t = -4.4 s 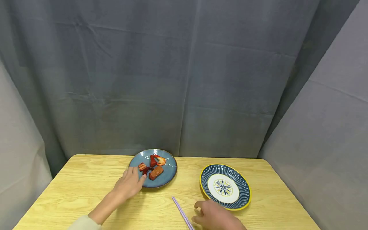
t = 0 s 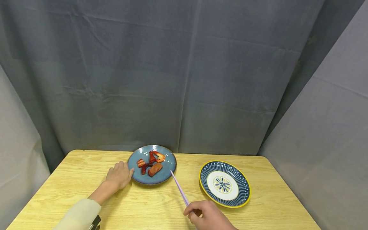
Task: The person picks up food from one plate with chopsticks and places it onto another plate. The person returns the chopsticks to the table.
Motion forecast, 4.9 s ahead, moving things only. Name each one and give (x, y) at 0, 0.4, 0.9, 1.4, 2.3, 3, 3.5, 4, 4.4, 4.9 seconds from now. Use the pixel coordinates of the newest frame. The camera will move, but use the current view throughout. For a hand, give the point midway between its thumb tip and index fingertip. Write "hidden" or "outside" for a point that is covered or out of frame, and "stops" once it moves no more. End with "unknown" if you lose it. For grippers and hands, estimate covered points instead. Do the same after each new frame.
pair of purple chopsticks: (183, 195) (188, 204) (189, 205) (196, 202) (193, 182) (188, 171) (183, 168) (180, 167) (176, 167) (175, 165)
right hand: (192, 214) (192, 215) (189, 206) (193, 200) (195, 178) (188, 167) (184, 165) (180, 164) (178, 163) (176, 164)

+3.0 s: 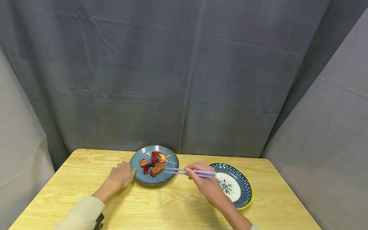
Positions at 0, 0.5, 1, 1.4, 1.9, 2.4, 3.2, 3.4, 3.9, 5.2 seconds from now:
pair of purple chopsticks: (190, 172) (186, 169) (182, 168) (178, 167) (177, 165) (176, 162) (175, 162) (176, 162) (180, 164) (205, 161)
brown rectangular meat piece: (158, 169) (158, 169) (158, 169) (158, 169) (157, 170) (157, 169) (157, 170) (158, 170) (160, 170) (179, 163)
right hand: (190, 168) (186, 165) (182, 164) (180, 164) (178, 164) (180, 158) (179, 157) (181, 157) (185, 156) (210, 153)

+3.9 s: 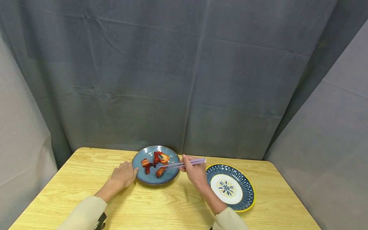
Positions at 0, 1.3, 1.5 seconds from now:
pair of purple chopsticks: (182, 164) (207, 162) (215, 163)
brown rectangular meat piece: (162, 171) (181, 164) (187, 164)
right hand: (187, 157) (212, 154) (219, 155)

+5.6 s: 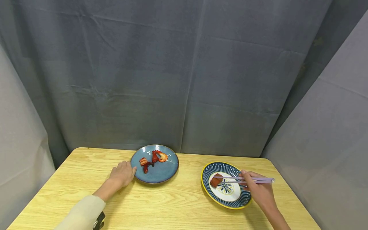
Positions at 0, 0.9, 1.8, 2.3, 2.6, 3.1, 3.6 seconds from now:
pair of purple chopsticks: (243, 180) (245, 174) (202, 163) (192, 155) (187, 153) (180, 152) (178, 152)
right hand: (245, 171) (244, 164) (205, 156) (194, 149) (189, 147) (184, 146) (183, 146)

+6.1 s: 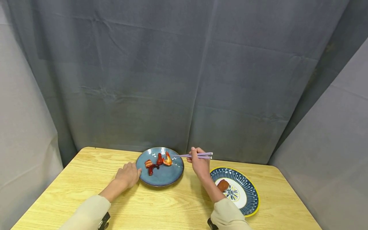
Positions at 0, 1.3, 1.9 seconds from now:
pair of purple chopsticks: (189, 156) (189, 156) (199, 154)
orange shrimp: (168, 160) (172, 160) (175, 156)
right hand: (196, 149) (197, 148) (206, 147)

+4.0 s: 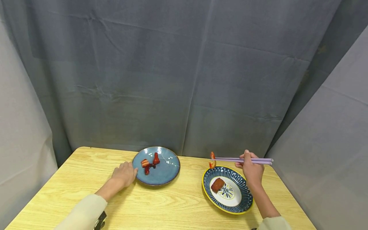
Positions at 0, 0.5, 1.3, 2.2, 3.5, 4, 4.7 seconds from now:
pair of purple chopsticks: (241, 160) (248, 164) (250, 168) (248, 169) (236, 161) (224, 160) (203, 158)
orange shrimp: (213, 160) (219, 166) (223, 171) (224, 175) stops
right hand: (247, 153) (253, 156) (256, 160) (252, 161) (239, 154) (227, 153) (208, 151)

